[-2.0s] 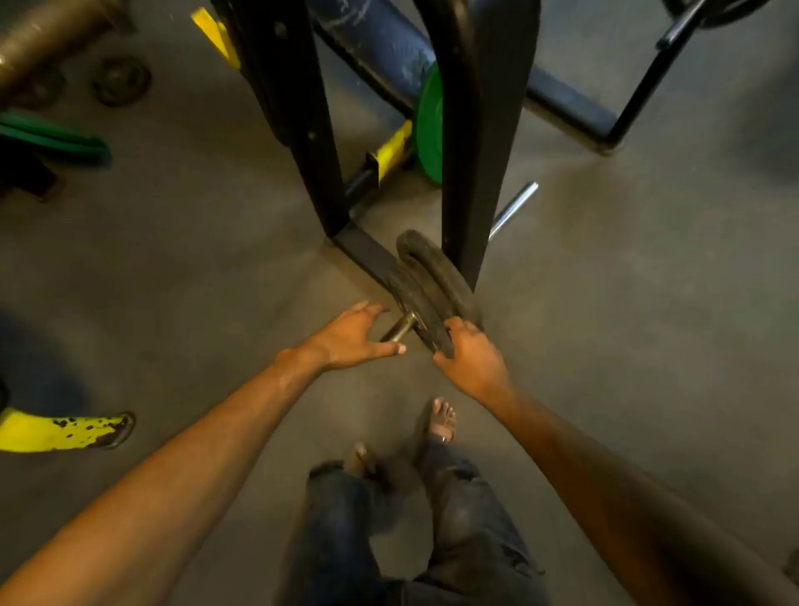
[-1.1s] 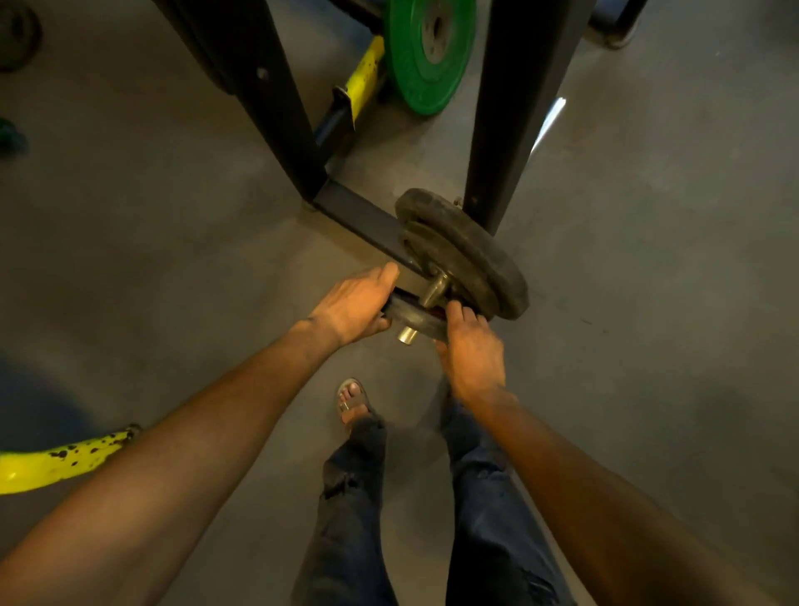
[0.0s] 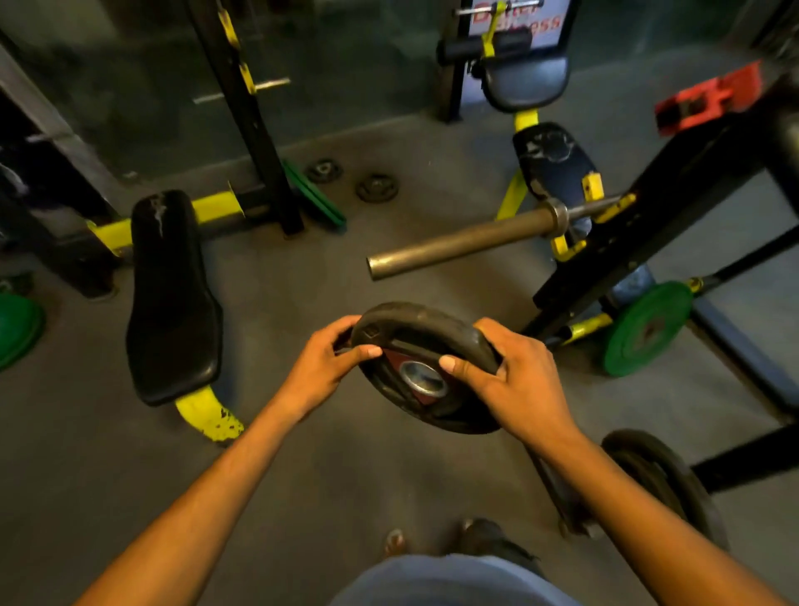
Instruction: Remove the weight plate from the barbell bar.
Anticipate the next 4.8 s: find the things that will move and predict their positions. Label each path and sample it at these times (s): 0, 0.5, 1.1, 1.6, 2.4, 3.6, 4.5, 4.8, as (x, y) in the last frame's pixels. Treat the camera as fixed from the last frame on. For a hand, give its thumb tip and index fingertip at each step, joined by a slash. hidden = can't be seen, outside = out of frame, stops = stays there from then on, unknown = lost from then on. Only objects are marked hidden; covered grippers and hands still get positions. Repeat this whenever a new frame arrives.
black weight plate with red triangle: (426, 370) (369, 275) (369, 263) (437, 243) (540, 215) stops
black weight plate: (649, 490) (649, 490) (649, 490) (649, 490) (649, 490) (642, 503) (585, 518) (567, 518)
left hand: (378, 350)/(380, 326) (338, 256)/(338, 231) (350, 239)/(361, 222) (421, 220)/(433, 205) (524, 190)/(530, 179) (624, 444)/(639, 439) (602, 488)/(630, 485) (589, 492)/(602, 491)
right hand: (444, 357)/(473, 357) (381, 259)/(400, 260) (363, 257)/(378, 263) (434, 233)/(458, 240) (550, 208)/(584, 218) (666, 512)/(679, 524) (651, 545)/(669, 539) (638, 537)/(646, 530)

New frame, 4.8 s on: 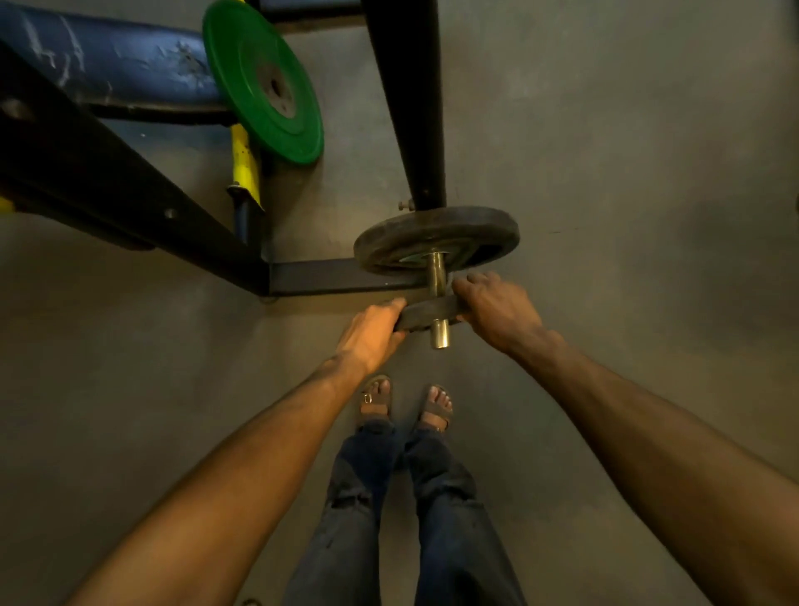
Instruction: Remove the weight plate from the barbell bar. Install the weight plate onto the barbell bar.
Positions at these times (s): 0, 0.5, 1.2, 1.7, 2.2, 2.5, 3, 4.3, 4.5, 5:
black weight plate: (429, 312) (364, 436) outside outside outside outside outside outside stops
left hand: (403, 333)/(407, 314) (283, 507)/(296, 476) unknown
right hand: (459, 311)/(457, 297) (376, 479)/(390, 463) outside outside outside outside outside outside outside outside

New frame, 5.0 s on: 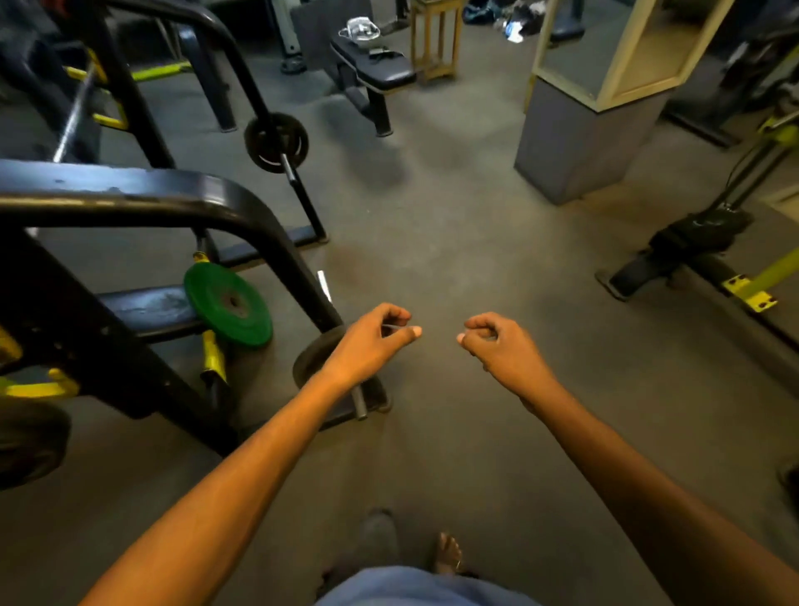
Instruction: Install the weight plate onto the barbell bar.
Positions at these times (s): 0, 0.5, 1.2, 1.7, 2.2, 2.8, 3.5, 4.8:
black weight plate: hidden hidden hidden (271, 121) (271, 121) (271, 121) (267, 122) (256, 76)
left hand: (420, 329)/(411, 319) (450, 218)/(437, 213) (425, 87)/(416, 90) (354, 61)/(347, 66) (299, 50)/(295, 55) (263, 63)/(262, 70) (269, 93)/(270, 105) (255, 53)/(252, 59)
right hand: (458, 336)/(463, 329) (484, 215)/(491, 205) (443, 80)/(442, 82) (368, 50)/(368, 54) (302, 38)/(301, 43) (259, 53)/(256, 60) (255, 87)/(253, 98) (242, 51)/(243, 57)

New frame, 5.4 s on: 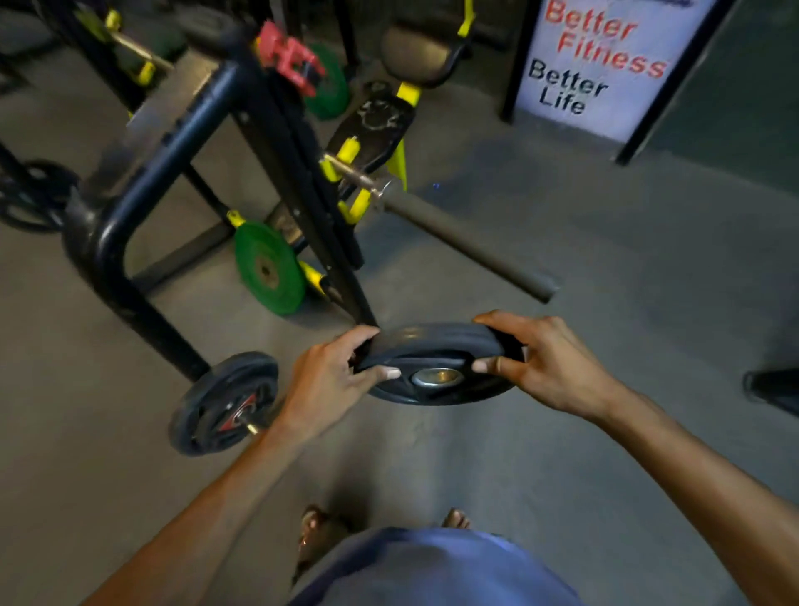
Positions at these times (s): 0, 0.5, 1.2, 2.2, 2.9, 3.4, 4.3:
black weight plate: (437, 365) (535, 322) (551, 294) (486, 252) (397, 192) stops
left hand: (400, 370)/(384, 336) (517, 318)/(493, 298) (559, 296)/(528, 286) (492, 238)/(473, 264) (388, 164)/(389, 202) (329, 303)/(332, 313) (220, 420)/(191, 419)
right hand: (475, 364)/(471, 329) (588, 310)/(581, 283) (604, 261)/(581, 242) (530, 219)/(528, 225) (425, 147)/(426, 175) (344, 269)/(338, 257) (250, 392)/(234, 371)

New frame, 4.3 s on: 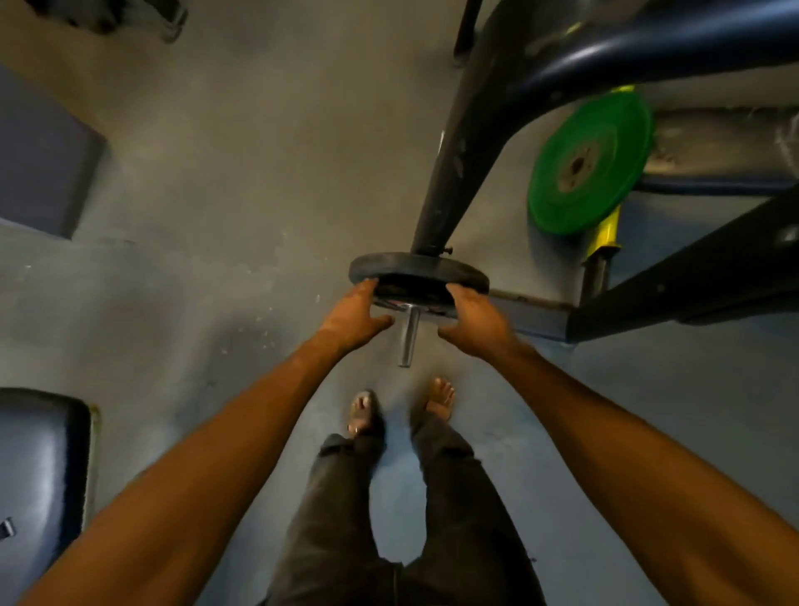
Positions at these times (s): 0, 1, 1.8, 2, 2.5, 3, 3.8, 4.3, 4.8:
black weight plate with red triangle: (413, 297) (395, 411) outside outside outside outside outside outside outside
left hand: (392, 320)/(378, 282) (371, 415)/(371, 396) outside outside outside outside outside outside outside
right hand: (438, 329)/(451, 285) (413, 428)/(418, 392) outside outside outside outside outside outside outside

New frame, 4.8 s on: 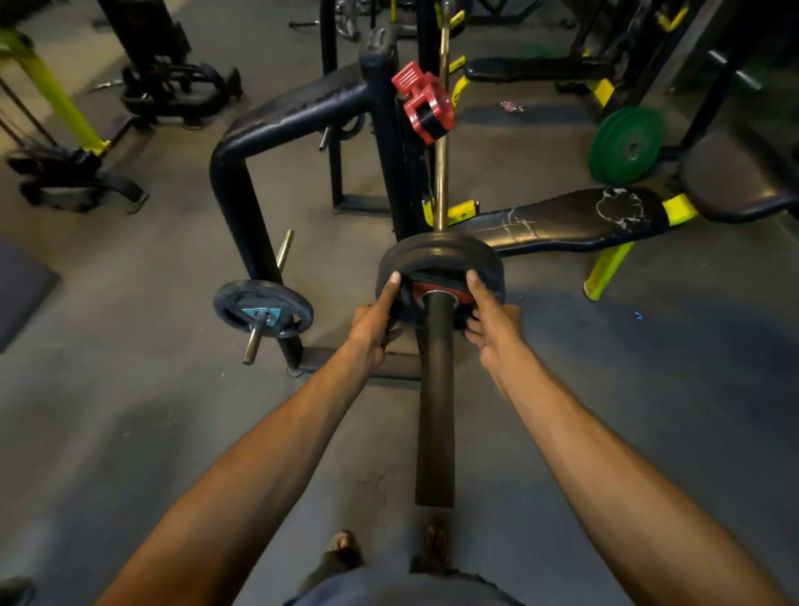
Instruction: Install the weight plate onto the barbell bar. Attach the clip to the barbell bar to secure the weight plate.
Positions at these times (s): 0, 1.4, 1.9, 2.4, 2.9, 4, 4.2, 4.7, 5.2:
red barbell clip: (424, 102) (424, 102) (424, 102) (424, 102) (424, 104) (429, 296) (436, 380) (432, 525) (437, 484)
left hand: (402, 277)/(401, 301) (96, 238)/(106, 247) (164, 198)/(168, 201) (295, 157)/(310, 154) (392, 103)/(398, 47) (419, 241)/(431, 248) (433, 321)/(450, 327) (395, 558)/(425, 487) (406, 524)/(430, 464)
right hand: (467, 277)/(471, 294) (122, 234)/(125, 227) (187, 217)/(196, 211) (321, 183)/(335, 178) (402, 124)/(449, 99) (427, 275)/(448, 265) (451, 374)/(450, 360) (431, 516)/(440, 495) (436, 514)/(471, 460)

